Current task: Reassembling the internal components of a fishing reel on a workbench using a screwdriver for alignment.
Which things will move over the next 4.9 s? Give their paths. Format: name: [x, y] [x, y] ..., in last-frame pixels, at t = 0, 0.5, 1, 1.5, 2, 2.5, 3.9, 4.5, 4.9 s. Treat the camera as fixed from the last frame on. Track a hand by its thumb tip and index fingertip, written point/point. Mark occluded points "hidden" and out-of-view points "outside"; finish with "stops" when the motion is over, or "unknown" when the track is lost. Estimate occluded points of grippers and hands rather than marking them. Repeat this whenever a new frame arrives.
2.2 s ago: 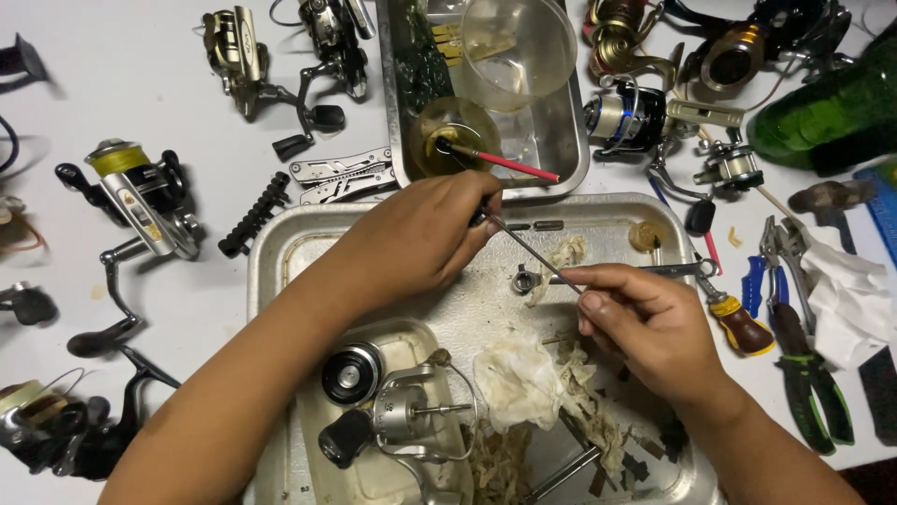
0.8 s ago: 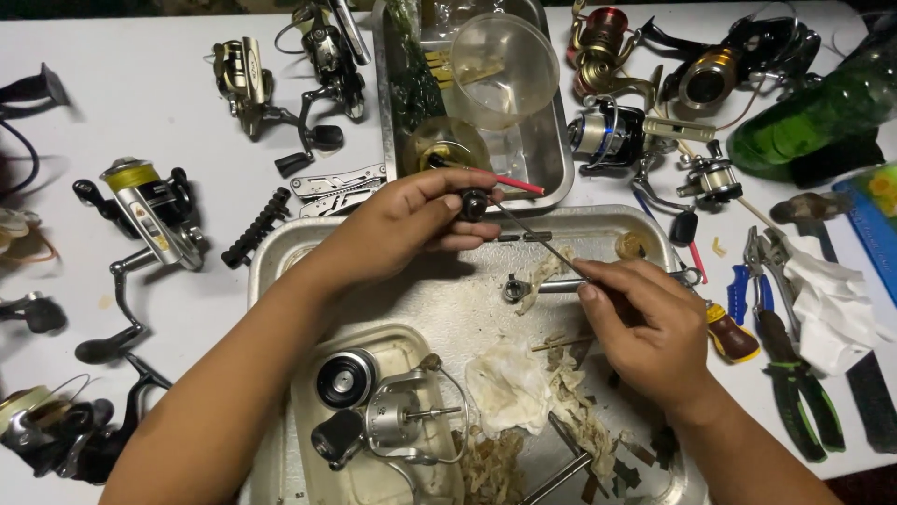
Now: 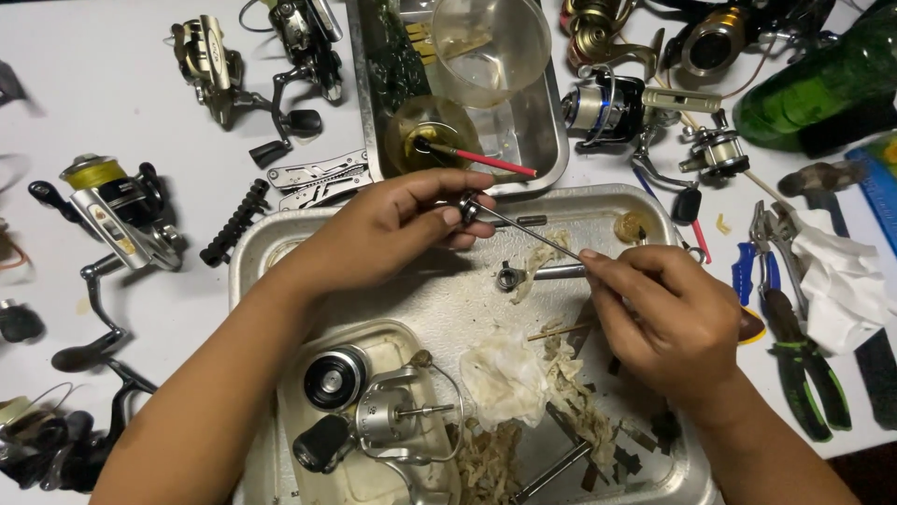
red-handled screwdriver: [556, 245] [555, 246] [557, 248] [568, 249] [573, 245] [569, 246] [547, 257] stops
round black reel clutch housing: [465, 210] [466, 209] [464, 210] [455, 196] [456, 197] [454, 197] [465, 210] stops
left hand: [454, 217]/[488, 185] [456, 221]/[488, 190] [456, 217]/[487, 191] [444, 210]/[474, 174] [450, 216]/[473, 161] [450, 217]/[474, 159] [456, 225]/[483, 180] [458, 230]/[489, 186] [461, 233]/[492, 189]
right hand: [590, 269]/[593, 254] [598, 267]/[592, 257] [595, 266]/[586, 254] [612, 287]/[606, 280] [619, 269]/[624, 265] [622, 271]/[605, 259] [589, 288]/[578, 270] [592, 289]/[580, 276] [585, 293]/[567, 270]

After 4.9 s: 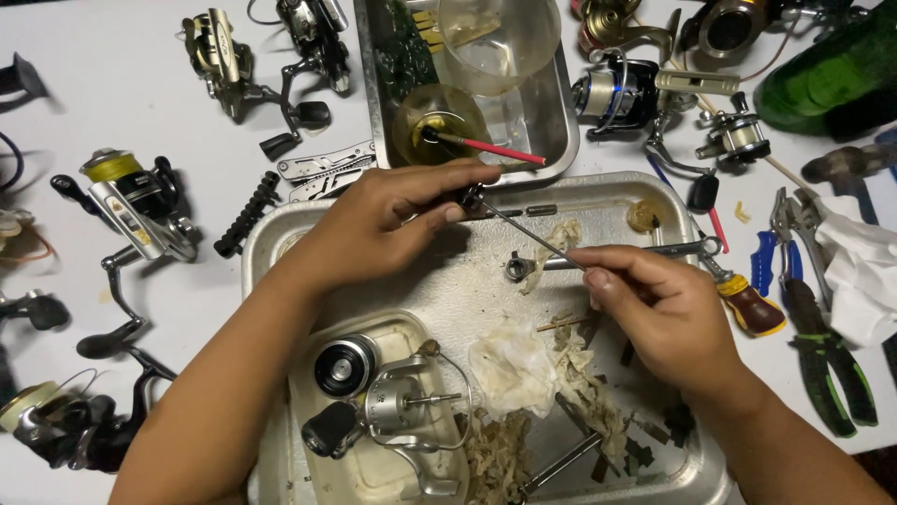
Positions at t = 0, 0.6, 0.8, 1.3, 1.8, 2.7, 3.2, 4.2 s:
red-handled screwdriver: [552, 248] [524, 153] [500, 149] [503, 146] [497, 151] [495, 158] [510, 144] [538, 133]
left hand: [464, 217]/[496, 172] [447, 186]/[482, 162] [452, 188]/[486, 167] [453, 204]/[489, 181] [457, 217]/[487, 194] [447, 210]/[482, 197] [477, 214]/[484, 188] [470, 212]/[468, 175]
right hand: [593, 279]/[575, 256] [522, 200]/[513, 182] [488, 191]/[484, 182] [495, 201]/[491, 197] [493, 215]/[491, 212] [492, 216]/[493, 218] [491, 199]/[491, 196] [493, 197]/[495, 175]

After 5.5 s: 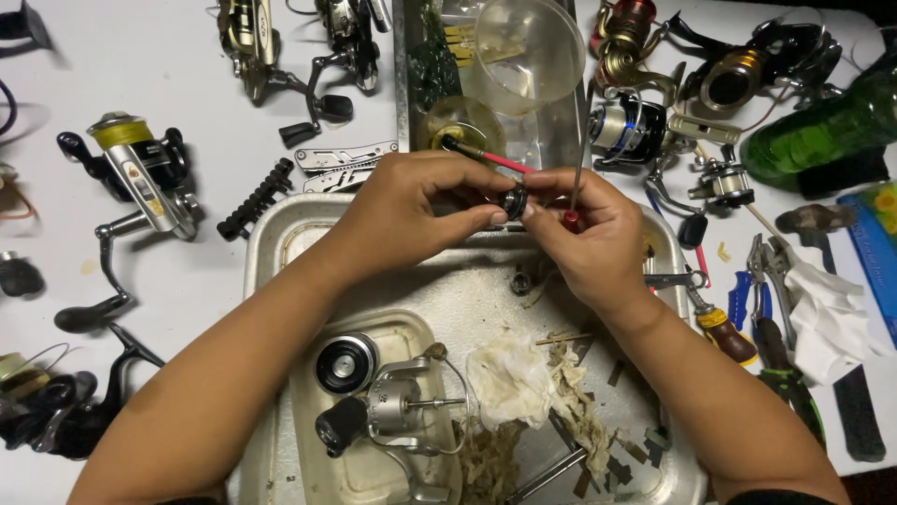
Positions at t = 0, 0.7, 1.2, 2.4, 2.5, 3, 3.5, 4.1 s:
red-handled screwdriver: [579, 163] [572, 161] [559, 158] [520, 156] [521, 155] [526, 153] [537, 150] [631, 177]
round black reel clutch housing: [514, 203] [507, 201] [506, 197] [489, 215] [492, 217] [494, 220] [504, 214] [481, 162]
left hand: [503, 217]/[510, 185] [506, 217]/[511, 182] [488, 202]/[505, 175] [467, 221]/[486, 200] [470, 222]/[489, 203] [472, 223]/[500, 203] [499, 245]/[527, 186] [472, 182]/[499, 143]
right hand: [523, 207]/[531, 178] [528, 210]/[518, 177] [525, 207]/[519, 174] [503, 223]/[500, 216] [505, 224]/[504, 220] [505, 225]/[508, 229] [516, 220]/[515, 221] [637, 236]/[630, 156]

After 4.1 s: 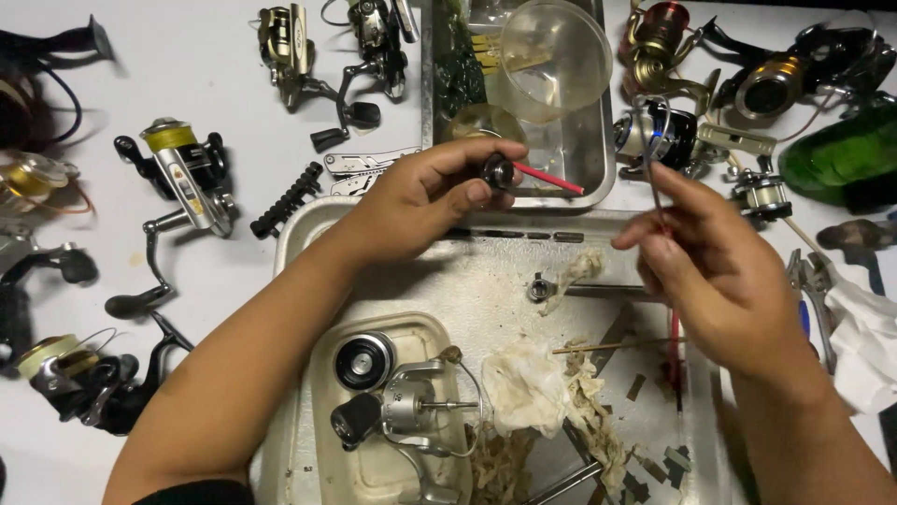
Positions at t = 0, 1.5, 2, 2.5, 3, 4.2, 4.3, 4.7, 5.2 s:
red-handled screwdriver: [653, 189] [604, 268] [604, 276] [608, 276] [603, 260] stops
round black reel clutch housing: [499, 173] [508, 218] [505, 216] [507, 220] stops
left hand: [488, 192]/[518, 153] [504, 231]/[528, 203] [499, 225]/[528, 196] [501, 232]/[529, 194] [506, 212]/[526, 205] [502, 233]/[525, 207] [502, 235]/[525, 208] [500, 235]/[523, 208] [498, 238]/[516, 209]
right hand: [658, 250]/[653, 169] [654, 299]/[646, 288] [646, 316]/[653, 306] [647, 308]/[650, 293] [643, 291]/[634, 274] [648, 282]/[644, 272] [644, 287]/[642, 273] [638, 278]/[641, 267] [649, 274]/[643, 250]

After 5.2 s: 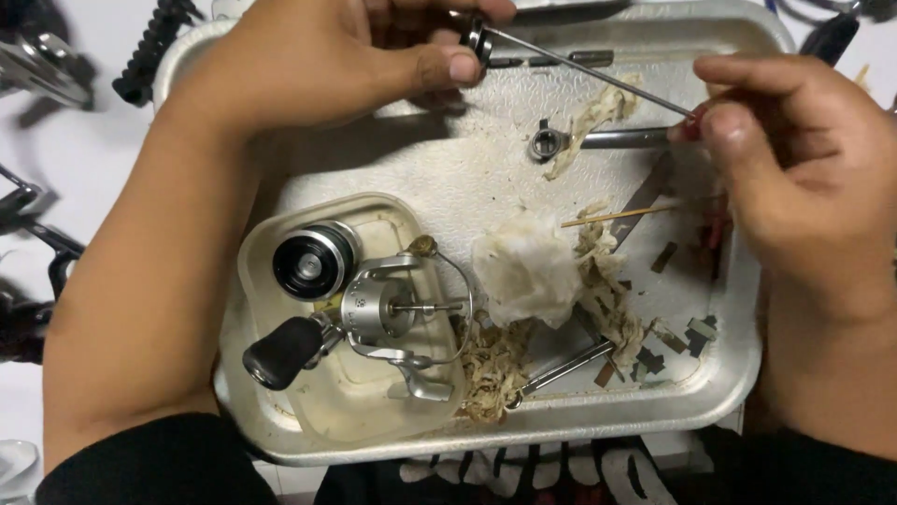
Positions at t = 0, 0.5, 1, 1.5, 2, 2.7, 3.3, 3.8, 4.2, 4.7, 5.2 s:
red-handled screwdriver: [645, 94] [655, 110] [665, 114] [653, 121] [670, 119] [666, 117] [668, 118] [655, 123] [656, 128] [661, 124] [668, 129]
round black reel clutch housing: [476, 42] [478, 55] [480, 72] [474, 66] [470, 61] [473, 43] [478, 50] [479, 49] [481, 62] stops
left hand: [474, 71]/[504, 17] [474, 83]/[441, 83] [470, 93]/[451, 82] [472, 106]/[505, 40] [465, 100]/[495, 46] [460, 85]/[508, 14] [470, 100]/[513, 23] [468, 89]/[508, 7] [473, 113]/[502, 19] [466, 107]/[500, 26] [469, 103]/[501, 25]
right hand: [713, 111]/[707, 73] [742, 107]/[728, 83] [745, 123]/[733, 95] [691, 151]/[732, 110] [715, 143]/[736, 117] [712, 145]/[723, 136] [718, 146]/[719, 130] [698, 160]/[708, 131] [697, 165]/[701, 144] [706, 165]/[701, 157] [721, 158]/[726, 162]

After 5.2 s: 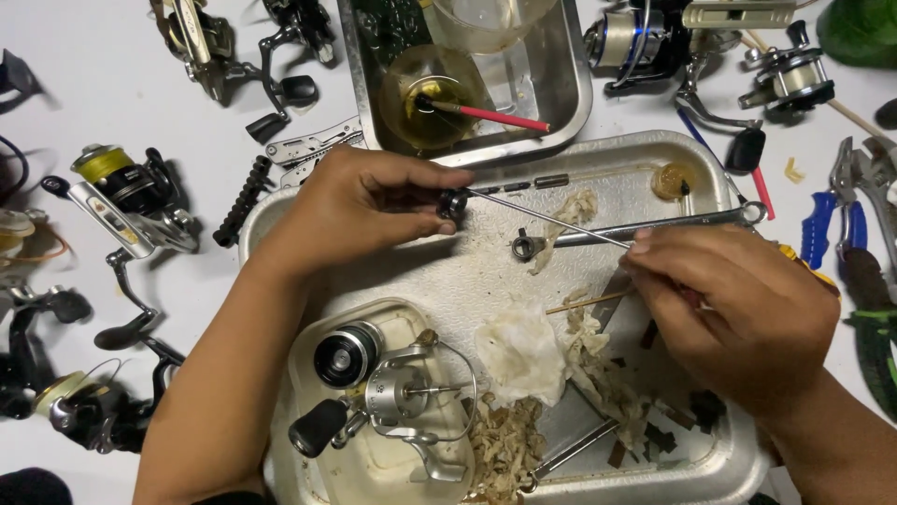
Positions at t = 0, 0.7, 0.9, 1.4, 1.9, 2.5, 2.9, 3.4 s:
red-handled screwdriver: [591, 234] [596, 236] [586, 240] [571, 242] [602, 220] [502, 231] [463, 203] [466, 228]
round black reel clutch housing: [451, 203] [448, 204] [447, 213] [442, 225] [428, 210] [419, 207] stops
left hand: [447, 228]/[463, 178] [445, 229]/[461, 180] [443, 235]/[462, 191] [435, 250]/[455, 212] [425, 242]/[451, 202] [414, 243]/[432, 192] [412, 244]/[431, 173] [413, 242]/[434, 174]
right hand: [637, 252]/[637, 255] [628, 259]/[634, 222] [619, 259]/[608, 230] [608, 267]/[598, 239] [651, 245]/[629, 221] [522, 255]/[507, 227] [483, 253]/[467, 227] [488, 251]/[474, 224]

